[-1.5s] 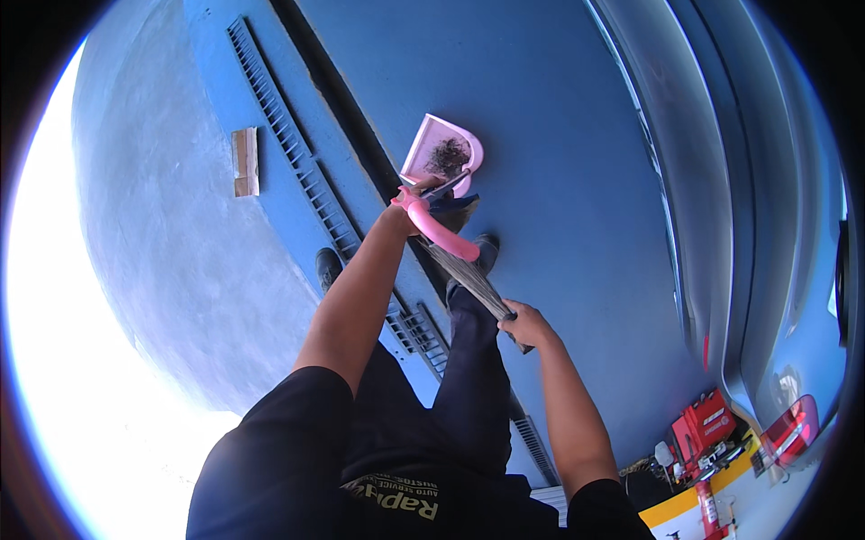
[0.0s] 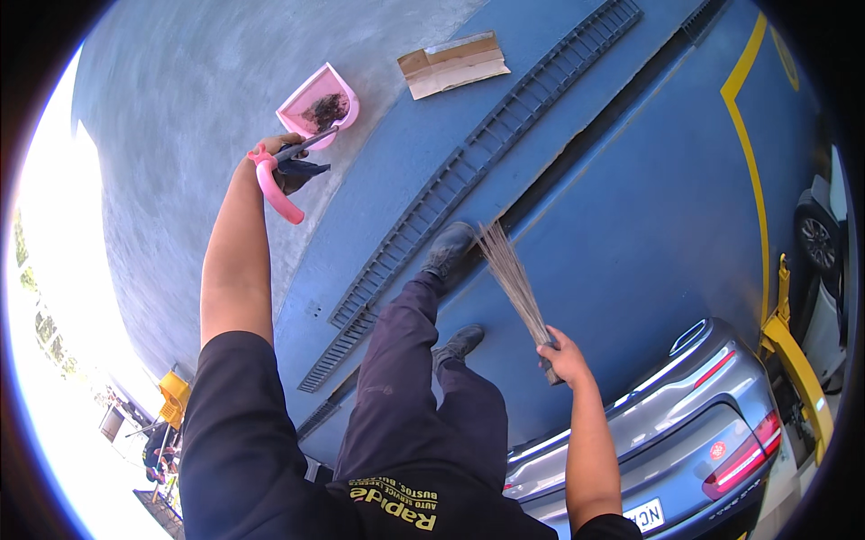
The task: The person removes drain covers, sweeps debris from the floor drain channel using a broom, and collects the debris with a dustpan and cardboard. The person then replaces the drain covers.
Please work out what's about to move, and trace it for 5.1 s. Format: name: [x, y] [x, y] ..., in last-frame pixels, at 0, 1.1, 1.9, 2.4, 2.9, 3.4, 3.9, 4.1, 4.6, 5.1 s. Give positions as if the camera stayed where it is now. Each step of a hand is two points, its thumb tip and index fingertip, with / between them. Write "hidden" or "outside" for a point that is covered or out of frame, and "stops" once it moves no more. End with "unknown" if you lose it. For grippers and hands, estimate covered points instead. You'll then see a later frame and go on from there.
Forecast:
pink long-handled dustpan: [319, 108] [308, 150] stops
brown stick broom: [519, 294] [509, 364] [476, 311] [524, 322] [454, 340] [522, 326] [469, 373] [444, 367] [428, 363] [370, 346]
blue and gray work glove: [299, 171] [470, 453] [473, 457] [492, 446] [473, 452] [502, 428] [501, 377] [476, 373] [476, 369] [479, 382]
left hand: [303, 128]/[305, 145] [459, 429]/[457, 430] [453, 441]/[461, 435] [474, 426]/[482, 422] [452, 436]/[462, 432] [478, 411]/[489, 405] [463, 371]/[477, 355] [442, 371]/[450, 355] [444, 367]/[447, 356] [452, 388]/[458, 369]
right hand: [541, 353]/[549, 330] [538, 388]/[532, 372] [486, 314]/[488, 316] [547, 334]/[543, 323] [462, 337]/[457, 332] [550, 321]/[542, 313] [474, 388]/[481, 357] [484, 382]/[447, 350] [439, 375]/[418, 356] [380, 356]/[371, 341]

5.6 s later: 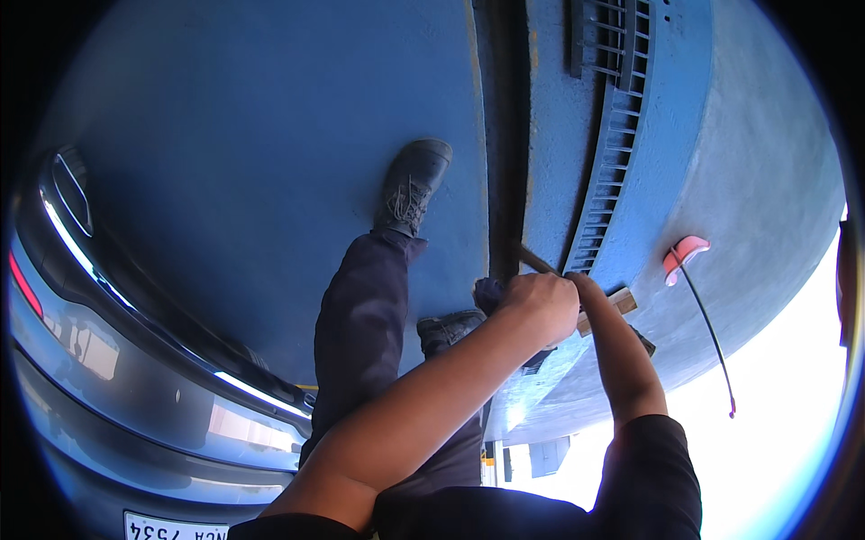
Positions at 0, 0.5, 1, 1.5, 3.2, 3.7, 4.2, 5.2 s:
brown stick broom: [568, 283] [509, 152] [481, 217] [501, 328] [475, 312] [489, 352] [477, 276] [484, 344]
blue and gray work glove: [495, 297] [462, 328] [492, 365] [474, 371] [480, 342] [481, 338] [477, 341] [459, 397]
left hand: [559, 318]/[549, 310] [511, 346]/[494, 338] [524, 348]/[511, 346] [500, 354]/[487, 349] [488, 341]/[486, 330] [496, 329]/[492, 324] [504, 323]/[494, 319] [485, 387]/[469, 383]
right hand: [558, 295]/[563, 284] [506, 175]/[513, 168] [469, 247]/[478, 241] [505, 340]/[503, 336] [484, 294]/[478, 289] [484, 360]/[482, 356] [476, 292]/[471, 286] [460, 339]/[462, 343]

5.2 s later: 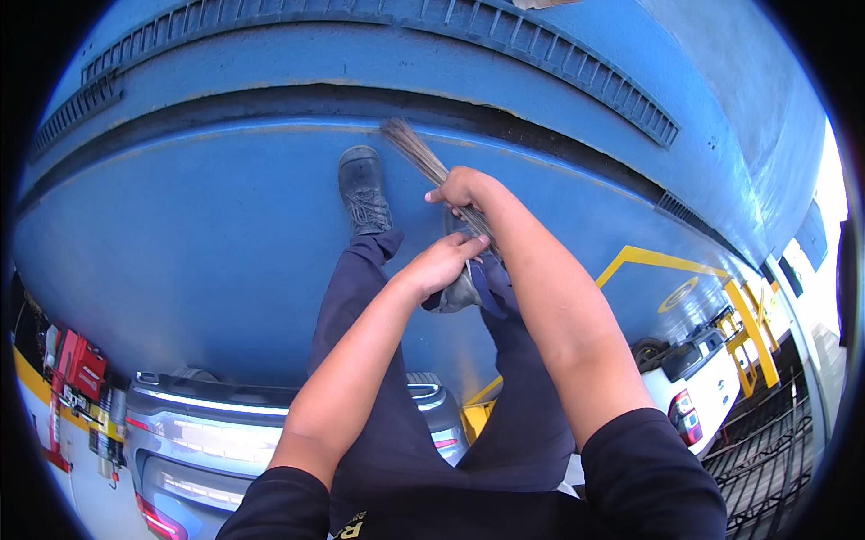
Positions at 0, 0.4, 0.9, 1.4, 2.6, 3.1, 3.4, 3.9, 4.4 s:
brown stick broom: [443, 178] [428, 163] [485, 211] [398, 166] [604, 205] [474, 136] [624, 192] [457, 119] [578, 185]
blue and gray work glove: [459, 286] [497, 260] [498, 287] [473, 327] [477, 325] [475, 321] [484, 320] [489, 324] [477, 322]
left hand: [484, 236]/[480, 248] [500, 217]/[503, 219] [508, 238]/[520, 246] [512, 316]/[493, 300] [505, 307]/[499, 299] [501, 304]/[495, 299] [512, 305]/[506, 298] [514, 306]/[510, 298] [506, 307]/[500, 300]
right hand: [427, 204]/[447, 203] [416, 190]/[430, 180] [479, 218]/[473, 217] [378, 165]/[389, 166] [598, 213]/[599, 189] [499, 157]/[475, 131] [638, 205]/[618, 183] [475, 126]/[452, 112] [601, 210]/[580, 178]

